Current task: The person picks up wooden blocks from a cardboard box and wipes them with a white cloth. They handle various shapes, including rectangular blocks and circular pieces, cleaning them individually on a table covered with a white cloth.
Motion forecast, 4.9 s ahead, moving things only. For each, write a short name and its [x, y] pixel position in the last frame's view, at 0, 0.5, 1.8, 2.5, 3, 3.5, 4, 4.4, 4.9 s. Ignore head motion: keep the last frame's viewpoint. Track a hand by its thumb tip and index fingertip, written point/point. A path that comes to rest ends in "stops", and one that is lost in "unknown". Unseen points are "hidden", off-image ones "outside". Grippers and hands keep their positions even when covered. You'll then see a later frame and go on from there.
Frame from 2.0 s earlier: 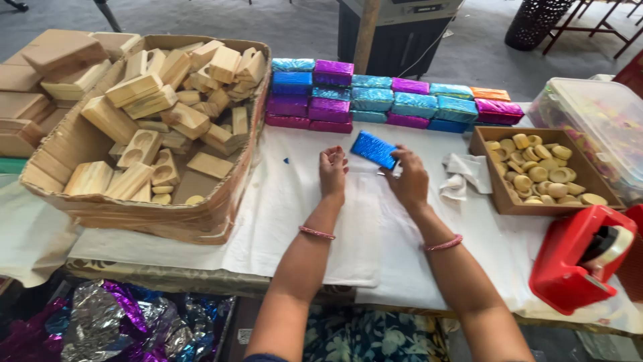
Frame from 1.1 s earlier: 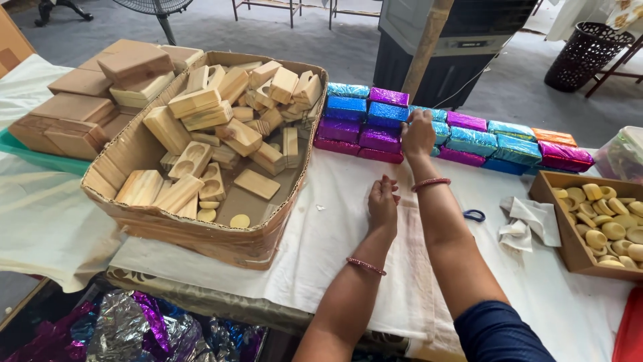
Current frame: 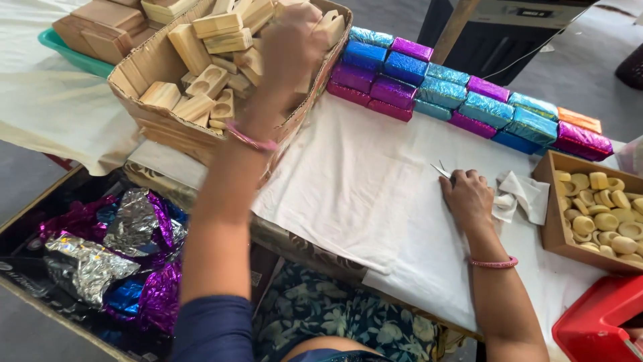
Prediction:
wooden block with two round hollows and swivel lid: [206, 82] [208, 81] [258, 70] [410, 167] [411, 121] [429, 150] [438, 141] [429, 152] [415, 135]
small white wiping cloth: [519, 197] [519, 197] [564, 204] [470, 164] [477, 165] [438, 136] [445, 156] [440, 151] [429, 150]
left hand: [324, 32]/[318, 20] [227, 113]/[201, 85] [214, 41]/[216, 26] [419, 137]/[407, 114] [402, 128]/[399, 115] [414, 132]/[431, 126] [429, 146]/[432, 129] [423, 141]/[430, 131] [399, 127]/[408, 121]
right hand: [441, 178]/[454, 177] [443, 177]/[456, 175] [494, 170]/[508, 176] [464, 175]/[454, 171] [468, 169]/[465, 167] [436, 157]/[434, 138] [437, 160]/[435, 147] [437, 165]/[426, 151] [416, 169]/[411, 158]

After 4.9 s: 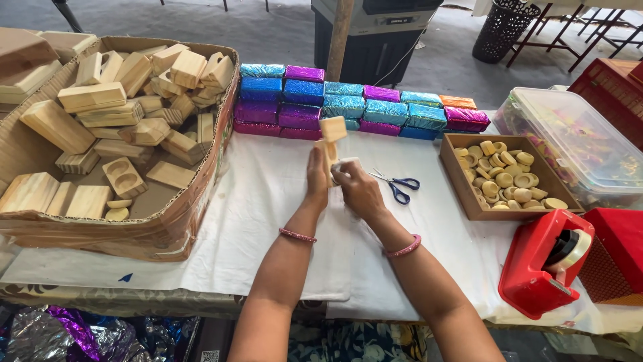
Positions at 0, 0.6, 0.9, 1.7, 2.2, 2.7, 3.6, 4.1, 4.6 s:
wooden block with two round hollows and swivel lid: [331, 154] [337, 157] [334, 158] [348, 154] [340, 155] [338, 157] [348, 170] [343, 170] [338, 168]
small white wiping cloth: [344, 166] [340, 183] [358, 196] [355, 191] [351, 189] [334, 167] [367, 140] stops
left hand: [317, 149]/[323, 141] [325, 149]/[335, 150] [327, 150]/[336, 149] [344, 156]/[343, 144] [339, 153]/[336, 140] [311, 150]/[341, 145] [356, 162]/[350, 142] [344, 159]/[347, 145] [339, 157]/[346, 145]
right hand: [342, 182]/[334, 174] [343, 185]/[335, 181] [346, 177]/[343, 174] [349, 171]/[348, 163] [349, 171]/[348, 163] [331, 187]/[323, 170] [366, 157]/[373, 139] [362, 165]/[364, 140] [365, 167]/[363, 140]

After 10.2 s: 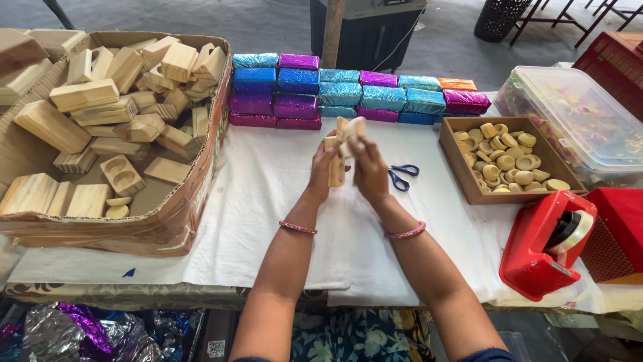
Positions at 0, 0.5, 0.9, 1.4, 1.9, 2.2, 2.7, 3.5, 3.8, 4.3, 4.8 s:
wooden block with two round hollows and swivel lid: [336, 159] [340, 160] [341, 157] [341, 159] [333, 148] [335, 150] [333, 150] [325, 153] [334, 152] [332, 152] [323, 150]
small white wiping cloth: [353, 135] [348, 189] [354, 144] [361, 174] [350, 150] [353, 148] [350, 146] [339, 142] [345, 162] [345, 150] [332, 168]
left hand: [336, 146]/[338, 129] [342, 146]/[340, 132] [335, 140]/[343, 129] [339, 146]/[340, 131] [339, 146]/[345, 143] [343, 146]/[344, 144] [338, 144]/[341, 148] [321, 140]/[333, 142] [338, 146]/[340, 146] [329, 145]/[336, 137] [307, 140]/[322, 138]
right hand: [363, 156]/[355, 133] [346, 165]/[343, 153] [354, 163]/[342, 152] [354, 161]/[349, 156] [349, 159]/[347, 145] [347, 163]/[341, 152] [346, 163]/[340, 153] [339, 176]/[327, 149] [344, 166]/[344, 159] [339, 169]/[339, 156] [334, 175]/[335, 162]

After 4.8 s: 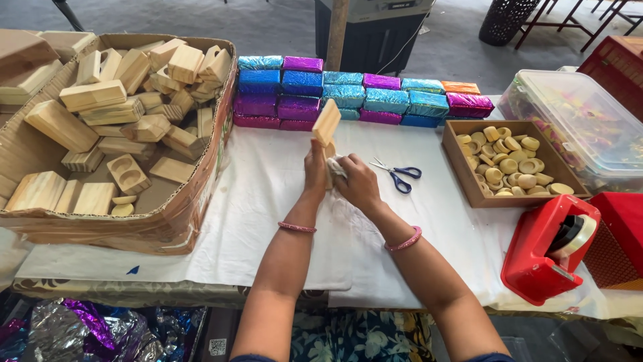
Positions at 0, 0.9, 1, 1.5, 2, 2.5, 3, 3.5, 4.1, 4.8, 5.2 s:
wooden block with two round hollows and swivel lid: [328, 150] [331, 151] [330, 153] [333, 154] [330, 154] [339, 151] [346, 153] [341, 153] [341, 154] [342, 155] [336, 157]
small white wiping cloth: [337, 167] [338, 186] [335, 182] [343, 193] [339, 189] [346, 189] [355, 167] [345, 167] [346, 171] [347, 171] [350, 158]
left hand: [312, 140]/[327, 138] [315, 139]/[332, 140] [314, 139]/[331, 141] [322, 142]/[332, 142] [319, 141]/[331, 141] [334, 142]/[341, 148] [344, 147]/[350, 153] [339, 146]/[347, 153] [340, 146]/[347, 155] [342, 147]/[351, 153] [326, 145]/[339, 142]
right hand: [338, 174]/[340, 161] [335, 184]/[333, 178] [333, 188]/[331, 177] [335, 180]/[331, 180] [334, 184]/[332, 177] [343, 179]/[342, 168] [359, 154]/[358, 153] [352, 168]/[345, 150] [354, 167]/[346, 158] [356, 167]/[346, 159] [351, 160]/[349, 149]

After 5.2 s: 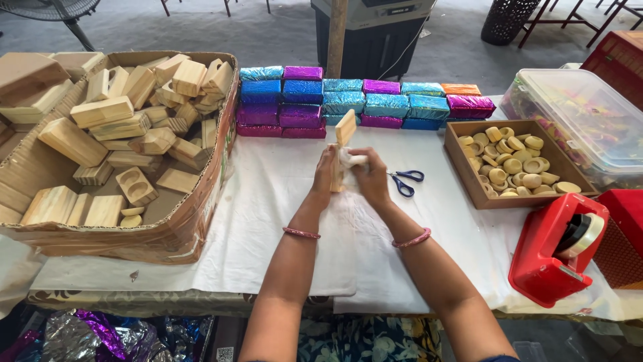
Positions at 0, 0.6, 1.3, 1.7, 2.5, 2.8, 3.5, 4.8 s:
wooden block with two round hollows and swivel lid: [338, 161] [320, 159] [337, 163] [326, 160] [348, 169] [350, 178] [337, 171] [338, 177]
small white wiping cloth: [351, 161] [338, 186] [352, 165] [341, 162] [360, 163] [371, 161] [362, 153] [364, 157]
left hand: [328, 149]/[340, 146] [304, 143]/[317, 141] [320, 146]/[337, 149] [318, 146]/[330, 147] [341, 154]/[332, 139] [351, 158]/[353, 148] [321, 146]/[352, 162] [330, 150]/[352, 171]
right hand: [352, 163]/[350, 152] [342, 190]/[336, 187] [350, 166]/[353, 146] [335, 176]/[349, 142] [356, 159]/[360, 152] [370, 152]/[371, 151] [364, 162]/[360, 147] [366, 167]/[359, 157]

